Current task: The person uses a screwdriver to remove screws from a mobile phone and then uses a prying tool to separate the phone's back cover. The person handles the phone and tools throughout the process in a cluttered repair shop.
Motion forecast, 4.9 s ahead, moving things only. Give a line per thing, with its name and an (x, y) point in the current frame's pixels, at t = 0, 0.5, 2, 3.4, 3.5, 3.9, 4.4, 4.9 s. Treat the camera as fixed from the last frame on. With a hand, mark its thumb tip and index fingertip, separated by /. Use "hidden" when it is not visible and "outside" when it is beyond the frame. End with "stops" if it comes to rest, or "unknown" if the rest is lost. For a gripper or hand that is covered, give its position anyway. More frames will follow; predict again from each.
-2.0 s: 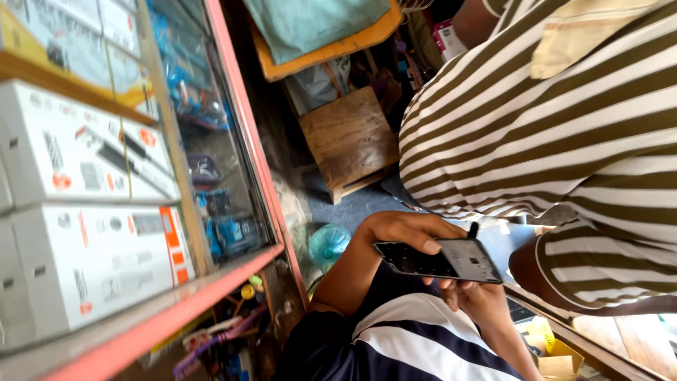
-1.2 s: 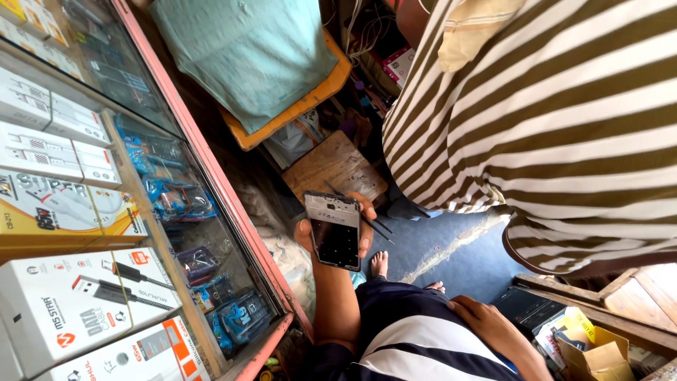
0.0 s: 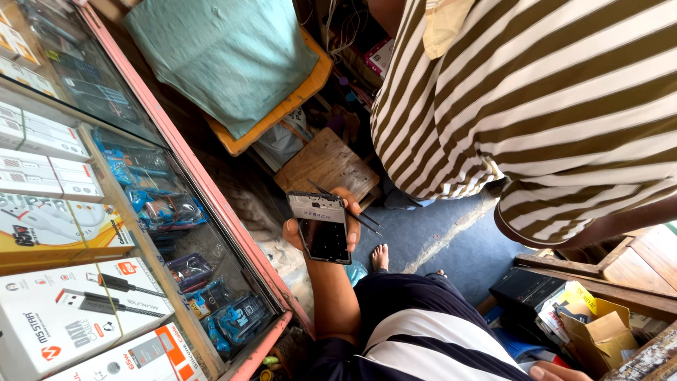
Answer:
disassembled smartphone frame: (322, 226) (325, 227) (323, 215) (375, 202) (375, 204) (376, 209) stops
black tweezers: (350, 211) (354, 212) hidden (414, 186) (416, 186) (414, 188) hidden hidden
left hand: (284, 222)/(344, 202) (286, 220)/(348, 201) (283, 211)/(342, 186) (333, 188)/(392, 161) (333, 192)/(392, 163) (331, 198)/(395, 170) stops
right hand: (521, 354)/(516, 354) (524, 350)/(518, 347) (477, 339)/(450, 322) (398, 291)/(384, 291) (402, 287)/(387, 287) stops

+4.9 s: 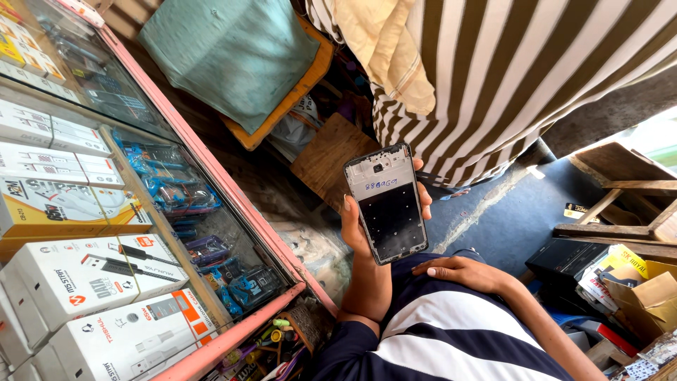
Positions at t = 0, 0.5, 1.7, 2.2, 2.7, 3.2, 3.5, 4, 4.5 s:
disassembled smartphone frame: (386, 203) (386, 202) (384, 196) (381, 195) (368, 192) (399, 158) (458, 62) outside outside
black tweezers: hidden hidden hidden (420, 169) (403, 168) (432, 131) (492, 40) outside hidden
left hand: (339, 198)/(400, 155) (339, 197)/(400, 155) (339, 190)/(397, 151) (336, 189)/(390, 147) (326, 186)/(374, 148) (363, 141)/(411, 117) (431, 36)/(470, 30) outside outside
right hand: (428, 270)/(417, 274) (428, 268)/(417, 272) (430, 264)/(417, 270) (432, 263)/(420, 269) (436, 262)/(423, 267) (455, 234)/(441, 241) (503, 140)/(488, 152) outside outside

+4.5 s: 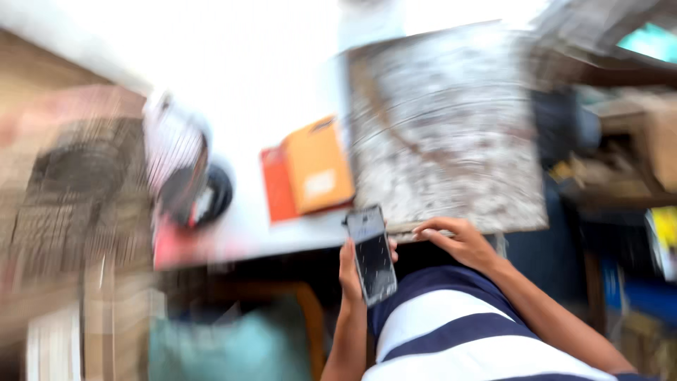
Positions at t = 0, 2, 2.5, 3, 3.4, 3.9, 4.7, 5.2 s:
disassembled smartphone frame: (371, 255) (447, 253) (370, 188) (357, 214) (403, 239) (415, 243) (419, 241) (418, 238)
teal squeeze bottle with black nozzle: hidden hidden (591, 205) (462, 206) (453, 195) (446, 207) (450, 210) (446, 223)
left hand: (342, 244)/(374, 229) (420, 243)/(434, 218) (350, 170)/(377, 172) (327, 204)/(360, 184) (375, 216)/(410, 203) (388, 220)/(425, 213) (393, 218)/(430, 212) (390, 215)/(424, 212)

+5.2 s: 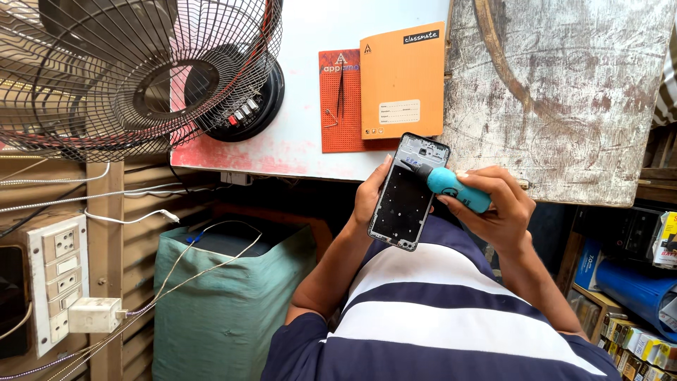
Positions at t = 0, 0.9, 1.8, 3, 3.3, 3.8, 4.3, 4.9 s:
disassembled smartphone frame: (408, 192) (405, 180) (415, 177) stops
teal squeeze bottle with black nozzle: (454, 188) (437, 209) (429, 217) (429, 212) (433, 208) (432, 210) (444, 196) (456, 184)
left hand: (385, 156)/(425, 163) (384, 146)/(428, 143) (397, 140)/(438, 143) (398, 140)/(440, 142) (398, 141)/(439, 143) (398, 140)/(440, 143) (398, 142)/(437, 146) (397, 145)/(434, 164)
right hand: (442, 198)/(464, 177) (428, 219)/(447, 197) (427, 236)/(441, 200) (426, 230)/(441, 197) (430, 225)/(445, 192) (429, 224)/(445, 193) (441, 209)/(459, 181) (448, 195)/(471, 170)

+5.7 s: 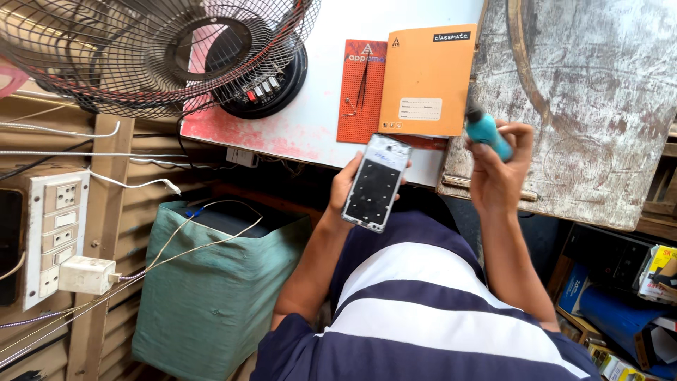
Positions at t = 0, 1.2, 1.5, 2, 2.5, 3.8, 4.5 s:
disassembled smartphone frame: (377, 183) (329, 182) (328, 178) (358, 172) (408, 171) (418, 167) (424, 168)
black tweezers: (362, 85) (366, 79) (367, 78) (409, 102) (427, 222) (440, 229) (440, 236)
teal squeeze bottle with black nozzle: (487, 133) (325, 59) (330, 67) stops
left hand: (359, 150)/(399, 150) (301, 159)/(337, 145) (297, 156)/(335, 140) (329, 143)/(374, 136) (387, 137)/(432, 138) (393, 134)/(440, 138) (400, 136)/(447, 144)
right hand: (476, 146)/(502, 130) (329, 77)/(328, 42) (364, 77)/(367, 67) (413, 98)/(426, 75) (417, 229)/(419, 216) (428, 241)/(444, 221) (417, 238)/(419, 231)

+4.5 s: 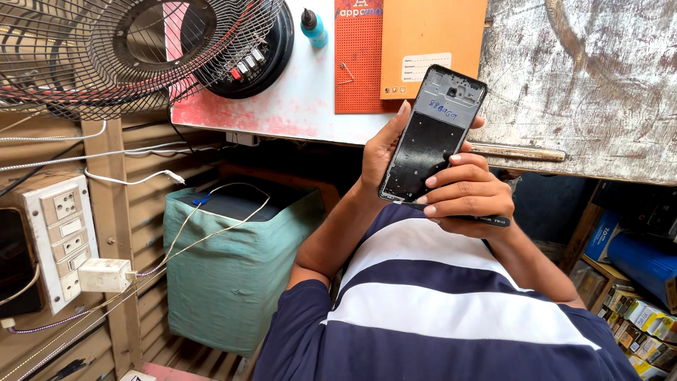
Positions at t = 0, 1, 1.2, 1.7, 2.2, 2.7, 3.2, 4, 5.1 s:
disassembled smartphone frame: (433, 137) (434, 137) (437, 138) (439, 137) (437, 138) (434, 140) (432, 143) (435, 142) (395, 148)
black tweezers: (455, 214) (453, 212) (446, 212) (458, 211) (452, 211) (450, 209) (455, 192) (447, 202) (425, 226)
left hand: (402, 102)/(458, 105) (403, 103)/(459, 105) (408, 103)/(465, 105) (410, 101)/(466, 106) (407, 104)/(464, 107) (404, 106)/(460, 108) (405, 106)/(465, 106) (410, 104)/(464, 111) (355, 120)/(407, 110)
right hand: (430, 216)/(431, 209) (427, 214)/(428, 208) (422, 211)/(423, 206) (433, 210)/(436, 205) (426, 212)/(429, 207) (424, 209)/(426, 205) (430, 189)/(434, 185) (423, 201)/(424, 194) (393, 226)/(392, 221)

